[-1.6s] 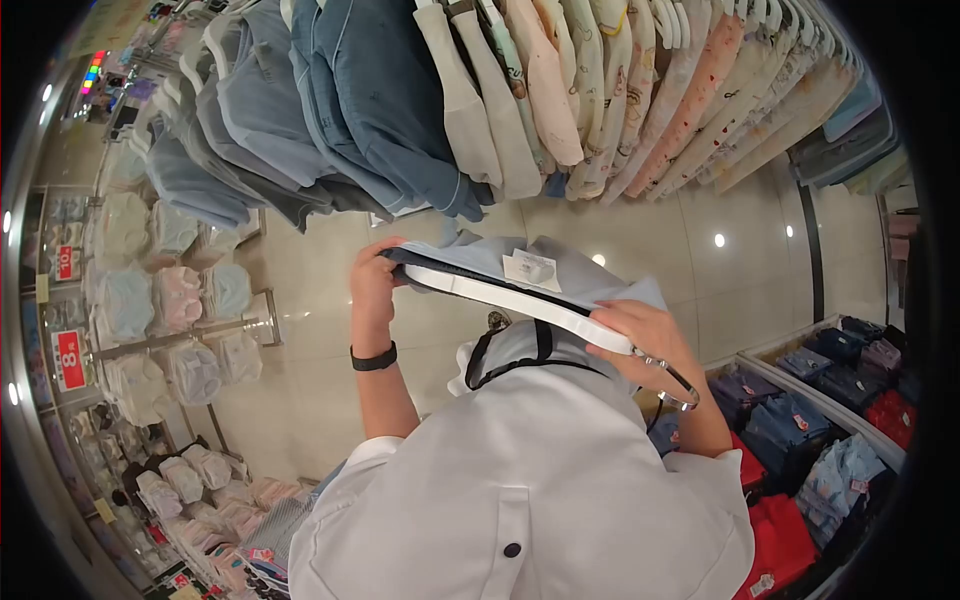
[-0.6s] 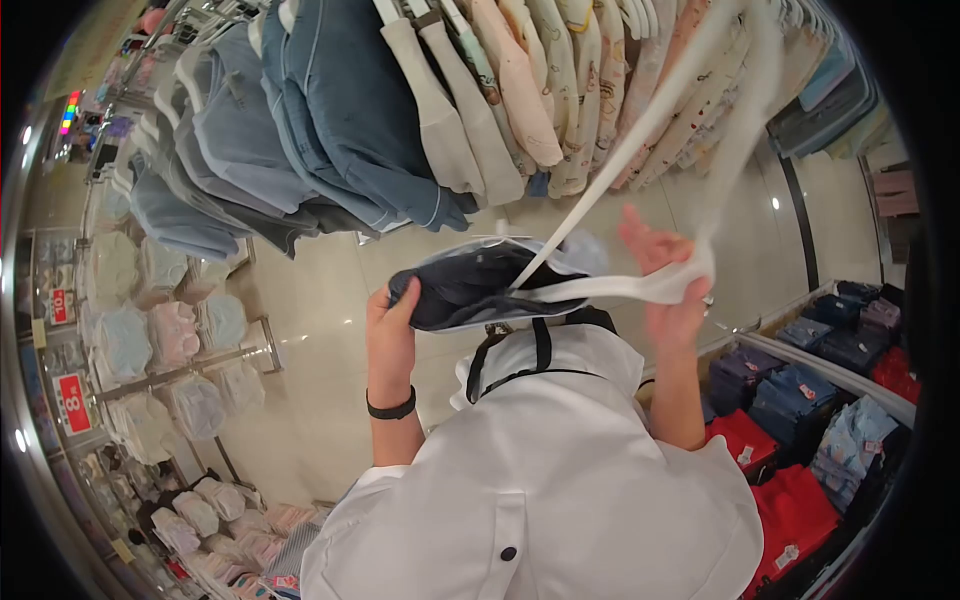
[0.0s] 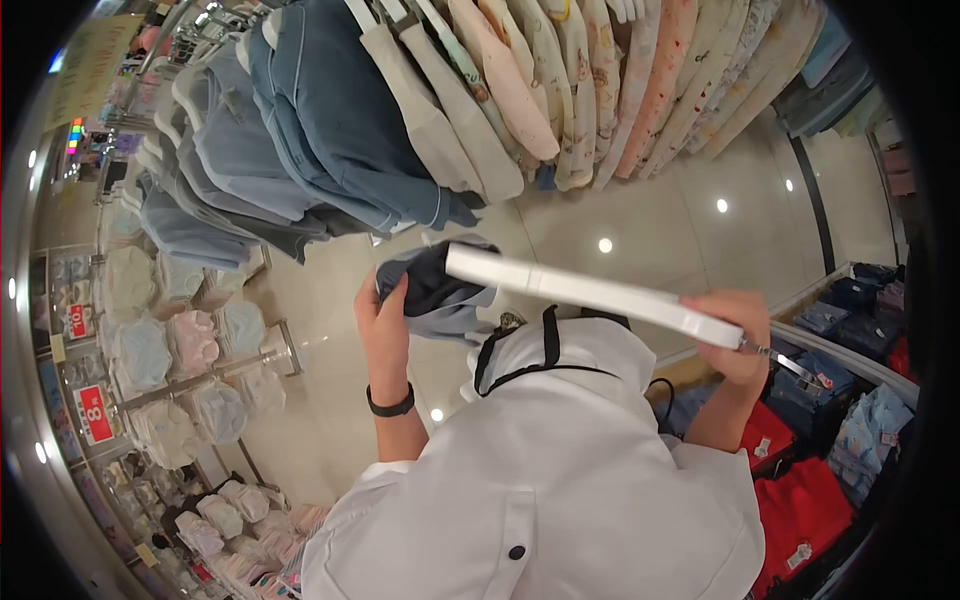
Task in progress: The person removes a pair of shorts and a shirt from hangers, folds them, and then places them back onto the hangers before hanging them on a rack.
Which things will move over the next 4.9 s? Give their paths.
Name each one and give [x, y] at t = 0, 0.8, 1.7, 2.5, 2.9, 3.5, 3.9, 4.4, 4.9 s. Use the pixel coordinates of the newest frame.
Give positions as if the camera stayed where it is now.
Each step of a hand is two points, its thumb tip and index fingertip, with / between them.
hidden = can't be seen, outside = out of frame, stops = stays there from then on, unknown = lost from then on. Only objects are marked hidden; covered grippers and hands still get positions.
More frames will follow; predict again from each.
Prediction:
light blue shirt with navy collar: [435, 288] [457, 301] [492, 285] [453, 297] [473, 304] [503, 301] [516, 300] [428, 326] [380, 355]
white plastic hanger: [630, 304] [531, 342] [562, 247] [475, 263] [457, 295] [464, 315] [394, 325] [316, 373] [265, 360]
left hand: [395, 271]/[405, 266] [433, 316]/[433, 298] [493, 260]/[493, 246] [420, 299]/[387, 282] [394, 343]/[385, 330] [384, 340]/[379, 325] [390, 329]/[367, 315] [364, 371]/[321, 341] [278, 346]/[251, 333]
right hand: [701, 348]/[688, 304] [582, 352]/[554, 314] [504, 287]/[499, 245] [536, 244]/[528, 221] [558, 239]/[557, 218] [625, 237]/[655, 215] [542, 395]/[522, 362] [430, 341]/[426, 325] [337, 406]/[321, 376]

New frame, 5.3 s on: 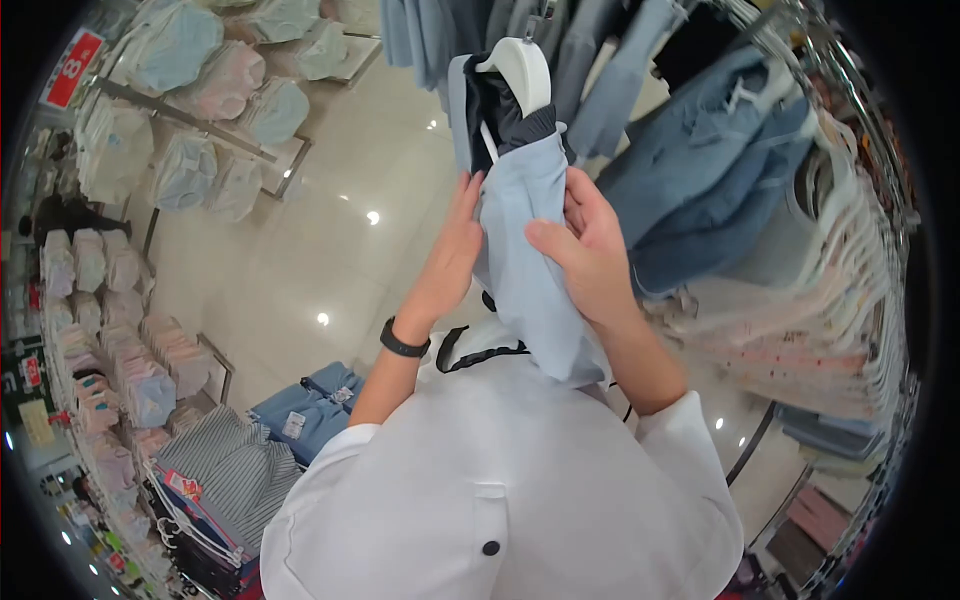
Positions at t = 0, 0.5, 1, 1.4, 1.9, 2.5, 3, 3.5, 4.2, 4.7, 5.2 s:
light blue shirt with navy collar: [525, 232] [451, 63] outside outside stops
white plastic hanger: [519, 75] outside outside outside stops
gray collared shirt with white piping: hidden outside outside outside outside outside [529, 86] [599, 286] [636, 358] [671, 306] [665, 256]
white plastic hanger: hidden outside outside outside outside outside outside [693, 265] [690, 382] [714, 360] [728, 290]
left hand: [481, 222]/[479, 177] [419, 128]/[434, 125] [380, 46]/[418, 60] [433, 83]/[444, 91] [434, 99]/[447, 112] [419, 65]/[438, 76] [499, 9]/outside [558, 135]/[595, 125] [607, 242]/[628, 244] [645, 231]/[672, 236] [641, 202]/[686, 217]
right hand: [528, 230]/[527, 174] outside outside outside outside outside [542, 189]/[595, 166] [624, 451]/[652, 426] [659, 467]/[678, 451] [687, 392]/[696, 385] [660, 357]/[674, 356]

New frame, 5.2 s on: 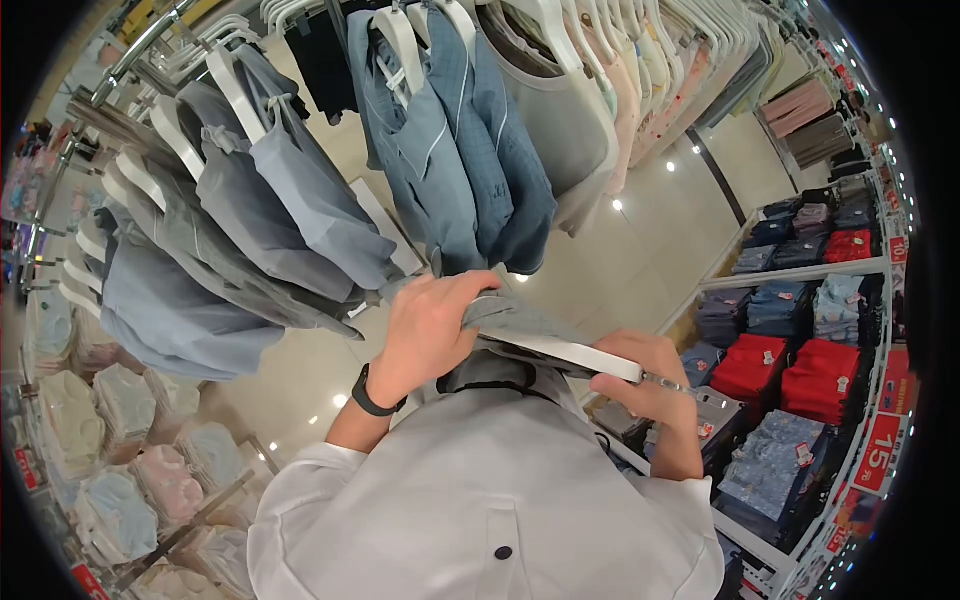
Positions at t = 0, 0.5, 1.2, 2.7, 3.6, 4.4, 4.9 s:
gray collared shirt with white piping: [513, 322] [551, 284] [653, 282] [703, 317] [709, 300] [674, 308] [714, 292]
white plastic hanger: [578, 355] [624, 309] [766, 257] [767, 318] [750, 301] [727, 260] [723, 289]
left hand: [456, 321]/[490, 286] [465, 276]/[479, 249] [619, 288]/[626, 265] [677, 319]/[692, 291] [716, 318]/[690, 265] [705, 285]/[662, 279] [644, 324]/[633, 297]
right hand: [591, 385]/[598, 363] [653, 350]/[657, 316] [773, 266]/[748, 238] [691, 340]/[687, 311] [711, 313]/[705, 256] [658, 264]/[647, 243] [737, 250]/[737, 232]

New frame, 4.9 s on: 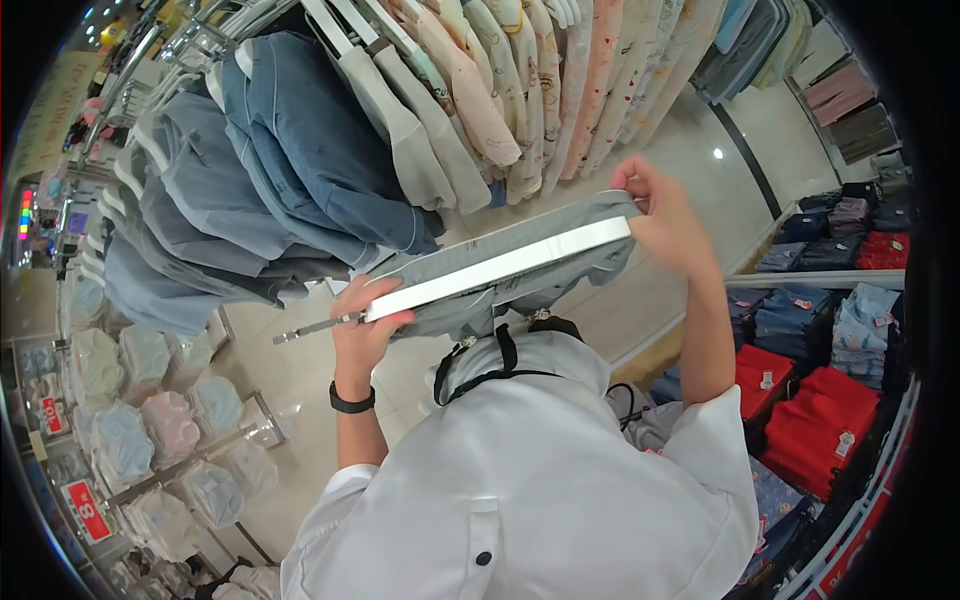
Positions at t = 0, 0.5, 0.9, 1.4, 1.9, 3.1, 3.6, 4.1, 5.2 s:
gray collared shirt with white piping: [502, 277] [522, 290] [527, 300] [526, 288] [470, 217] [347, 142] stops
white plastic hanger: [487, 273] [427, 276] [493, 262] [512, 238] [389, 58] [271, 47] stops
cream shirt with brown collar: [405, 135] [405, 135] [405, 135] [405, 135] [405, 135] [405, 135] [375, 101] [401, 92] [655, 219]
white plastic hanger: [327, 27] [327, 27] [327, 27] [327, 27] [327, 27] [327, 27] [318, 23] outside [656, 146]
left hand: [418, 312]/[395, 279] [444, 295]/[420, 258] [482, 299]/[440, 230] [379, 212]/[383, 174] [420, 203]/[438, 197] [385, 241]/[373, 228] [403, 196]/[375, 154] [366, 171]/[345, 147] [566, 173]/[551, 150]
right hand: [622, 219]/[620, 192] [579, 298]/[572, 214] [635, 299]/[629, 272] [623, 401]/[608, 343] [368, 315]/[374, 235] [364, 103]/[366, 67] [359, 109]/[370, 71] [391, 60]/[400, 41] [749, 234]/[740, 216]

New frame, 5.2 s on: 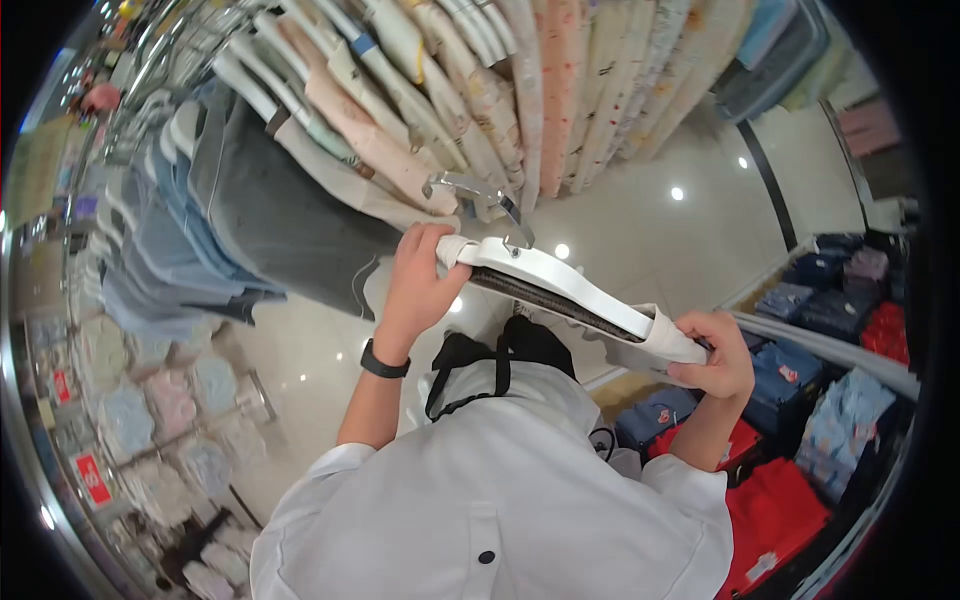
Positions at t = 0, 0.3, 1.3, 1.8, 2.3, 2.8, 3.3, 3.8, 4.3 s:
cream shirt with brown collar: [578, 312] [546, 312] [509, 334] [498, 254] [395, 319] [408, 366] [416, 375] [423, 363] [384, 360]
white plastic hanger: [540, 273] [522, 288] [540, 342] [513, 282] [432, 331] [421, 391] [407, 419] [424, 405] [429, 370]
left hand: [462, 265]/[452, 235] [429, 300]/[423, 277] [461, 338]/[447, 327] [402, 307]/[390, 290] [355, 335]/[342, 327] [361, 381]/[368, 370] [346, 404]/[353, 395] [357, 378]/[371, 357] [332, 381]/[344, 351]
right hand: [674, 372]/[672, 344] [683, 349]/[677, 318] [595, 356]/[569, 318] [585, 316]/[563, 278] [504, 330]/[475, 295] [516, 380]/[484, 357] [509, 406]/[481, 386] [527, 405]/[509, 383] [530, 366]/[515, 339]

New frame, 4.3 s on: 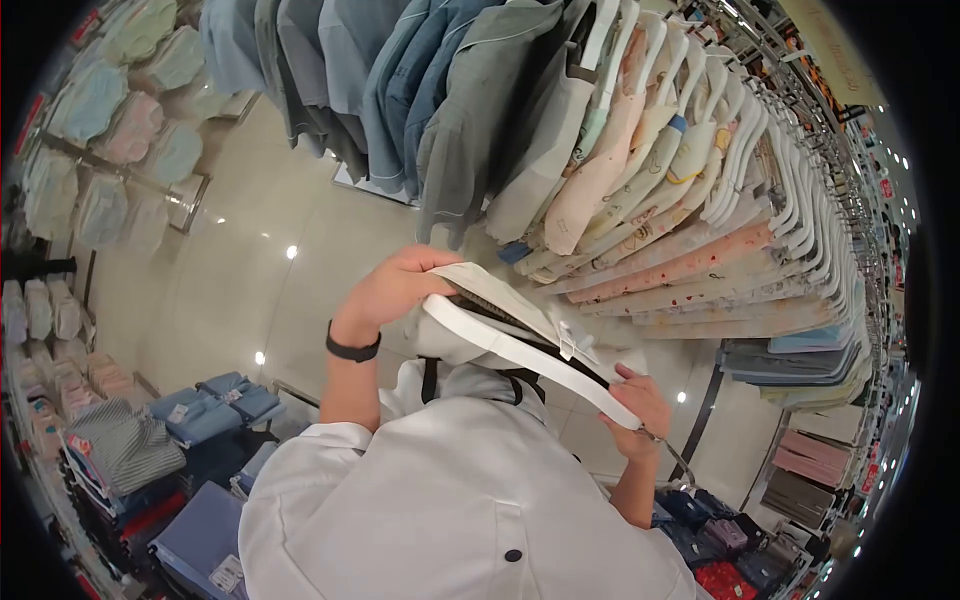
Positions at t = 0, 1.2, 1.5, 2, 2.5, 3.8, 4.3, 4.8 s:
cream shirt with brown collar: [502, 318] [437, 311] [478, 314] [505, 325] [516, 331] [503, 311] [558, 335] [561, 336]
white plastic hanger: [537, 360] [575, 394] [557, 393] [592, 395] [587, 356] [573, 294] [555, 326] [542, 335]
left hand: [446, 290]/[477, 277] [436, 275]/[424, 269] [482, 316]/[483, 299] [499, 318]/[492, 308] [531, 327]/[532, 321] [510, 283]/[489, 253] [464, 313]/[446, 279] [524, 349]/[505, 316]
right hand: [591, 415]/[609, 390] [624, 443]/[633, 409] [547, 410]/[556, 376] [575, 416]/[580, 382] [555, 359]/[582, 327] [569, 334]/[569, 319] [669, 351]/[675, 340] [633, 358]/[640, 351]

